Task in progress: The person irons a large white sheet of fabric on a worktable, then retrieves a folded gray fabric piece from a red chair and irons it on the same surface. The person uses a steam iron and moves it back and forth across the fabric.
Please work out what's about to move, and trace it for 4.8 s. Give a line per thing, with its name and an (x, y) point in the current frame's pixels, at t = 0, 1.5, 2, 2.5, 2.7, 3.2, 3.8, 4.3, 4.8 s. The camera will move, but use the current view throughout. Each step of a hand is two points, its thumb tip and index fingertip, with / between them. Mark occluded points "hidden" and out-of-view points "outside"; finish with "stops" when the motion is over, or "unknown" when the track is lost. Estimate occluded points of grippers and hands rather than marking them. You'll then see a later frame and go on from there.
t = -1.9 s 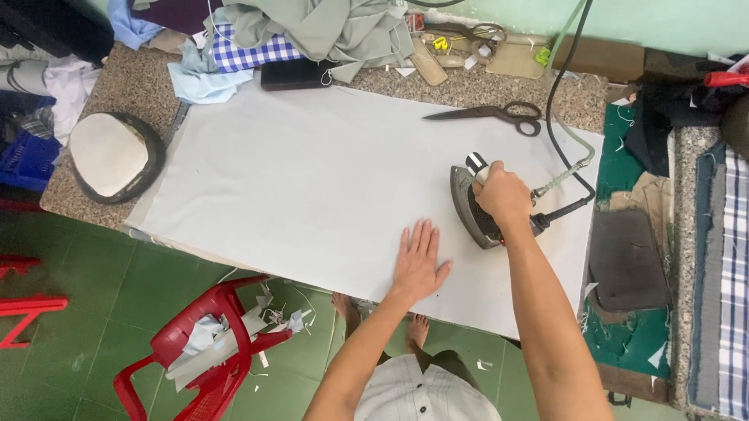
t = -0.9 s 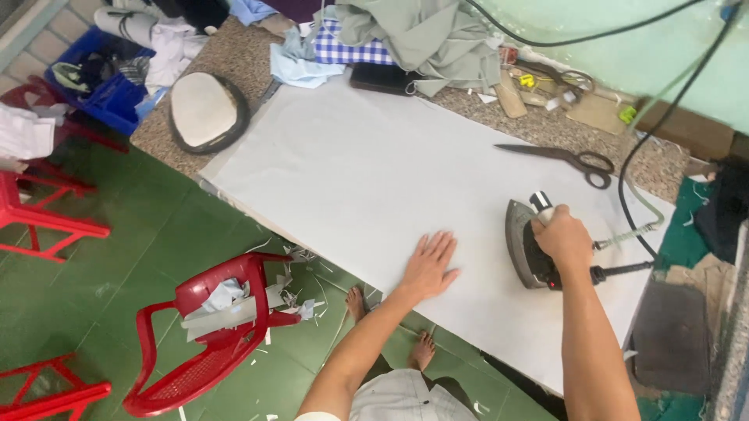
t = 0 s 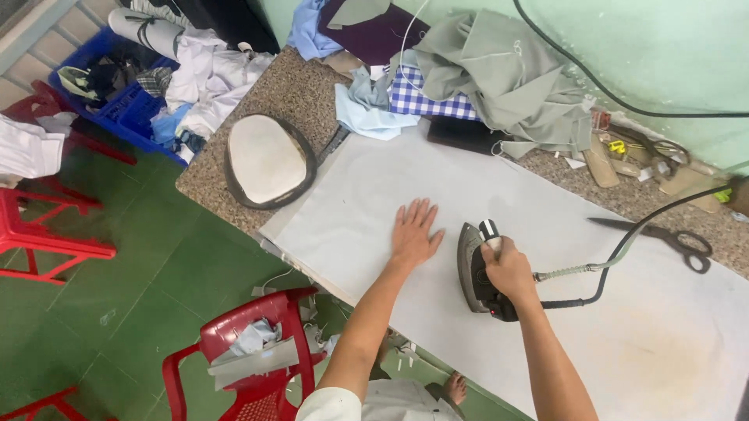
steam iron: (485, 274) (410, 244) (548, 315) (675, 398) outside outside outside stops
left hand: (445, 232)/(436, 207) (369, 222)/(381, 211) unknown
right hand: (485, 246)/(500, 244) (405, 217)/(419, 220) (558, 295)/(571, 301) (705, 389)/(717, 394) outside outside (611, 338)/(622, 322) (624, 336)/(633, 323) (638, 236)/(642, 221)

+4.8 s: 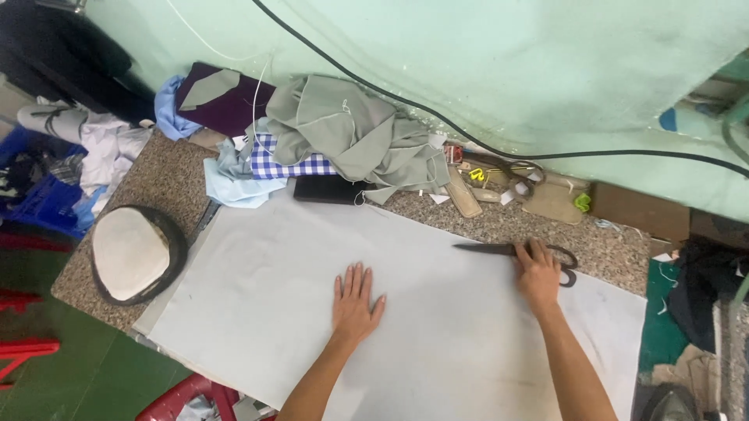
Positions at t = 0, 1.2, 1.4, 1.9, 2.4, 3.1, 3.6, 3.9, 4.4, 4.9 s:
large dark tailor scissors: (524, 253) (537, 225) stops
light blue fabric pieces: (201, 409) (201, 409) (201, 409) (201, 409) (201, 409) (207, 418) outside (227, 416) outside hidden
left hand: (384, 297)/(370, 271) (381, 304)/(373, 276) (341, 341)/(337, 310) outside outside outside outside outside outside outside
right hand: (517, 259)/(518, 243) outside outside outside outside outside outside outside/(171, 416) outside outside

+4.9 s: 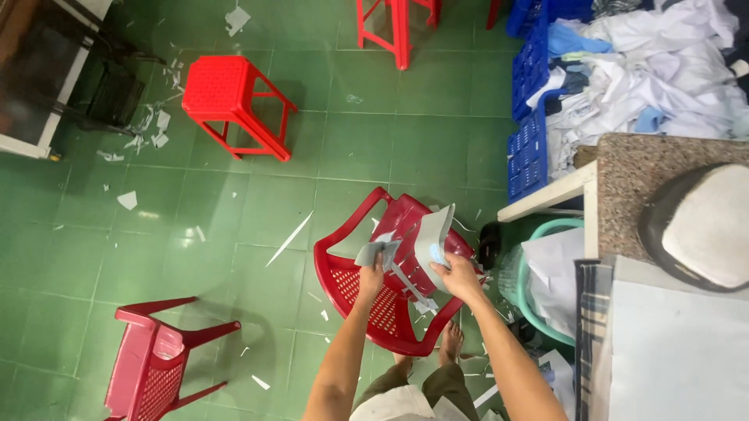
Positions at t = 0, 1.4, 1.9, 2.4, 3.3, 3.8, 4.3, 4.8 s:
long gray fabric piece: (433, 242) outside outside stops
smaller rounded gray fabric piece: (377, 253) outside outside stops
left hand: (383, 251)/(382, 252) outside outside outside outside outside outside/(692, 420) (675, 409)/(680, 368)
right hand: (428, 266)/(435, 261) outside outside outside outside outside outside outside

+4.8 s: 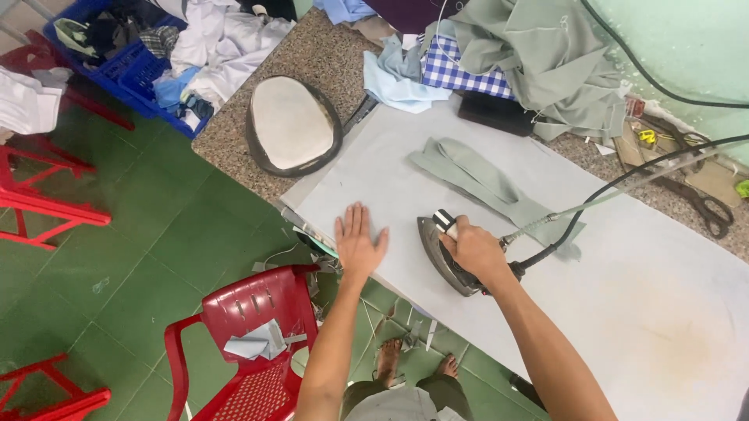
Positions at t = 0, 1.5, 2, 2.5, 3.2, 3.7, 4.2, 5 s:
steam iron: (456, 256) (588, 337) (591, 328) (593, 329) (602, 319) (638, 285) (643, 276) (644, 275)
long gray fabric piece: (497, 199) (497, 199) (497, 199) (497, 199) (497, 199) (495, 201) (486, 179) (486, 179)
left hand: (387, 229)/(366, 206) (525, 290)/(509, 255) (523, 289)/(508, 255) (522, 289)/(508, 255) (516, 288)/(509, 257) (559, 274)/(552, 255) (541, 217)/(548, 207) (586, 127)/(613, 91)
right hand: (443, 239)/(460, 230) (600, 316)/(617, 326) (603, 303)/(621, 317) (605, 303)/(623, 319) (615, 296)/(632, 310) (652, 262)/(667, 273) (657, 257)/(670, 264) (658, 256)/(668, 264)

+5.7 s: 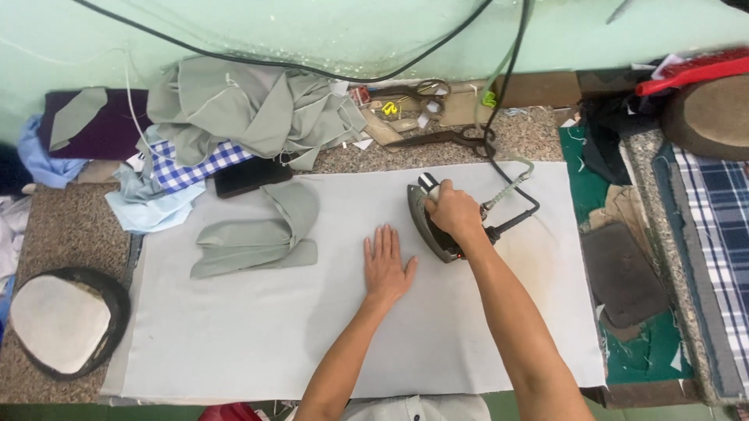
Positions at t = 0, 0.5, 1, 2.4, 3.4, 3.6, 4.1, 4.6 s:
steam iron: (440, 220) (472, 232) (471, 244) (262, 348) (263, 348) (262, 348) (314, 344) (463, 343)
left hand: (417, 255)/(395, 231) (420, 249)/(397, 225) (413, 283)/(393, 255) (187, 351)/(157, 344) (189, 349)/(159, 341) (188, 350)/(158, 343) (259, 325)/(229, 308) (372, 328)/(353, 298)
right hand: (429, 201)/(445, 198) (464, 215)/(479, 212) (465, 221)/(482, 218) (236, 339)/(256, 312) (238, 339)/(260, 314) (235, 340)/(258, 316) (296, 331)/(312, 321) (456, 322)/(472, 322)

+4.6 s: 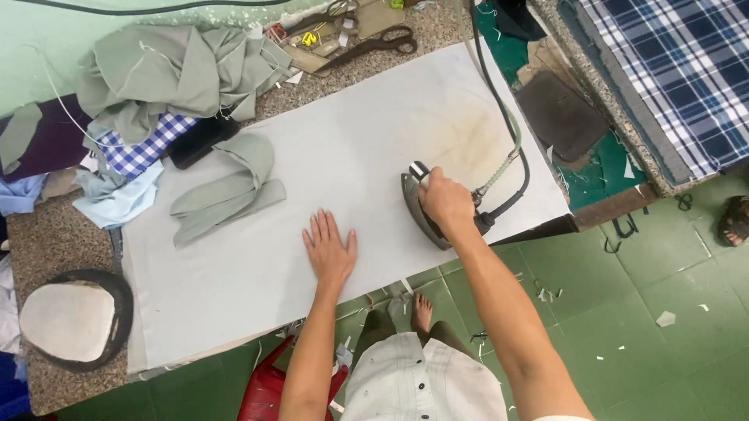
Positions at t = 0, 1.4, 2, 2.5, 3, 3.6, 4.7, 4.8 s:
left hand: (353, 233)/(330, 215) (269, 247)/(244, 243) stops

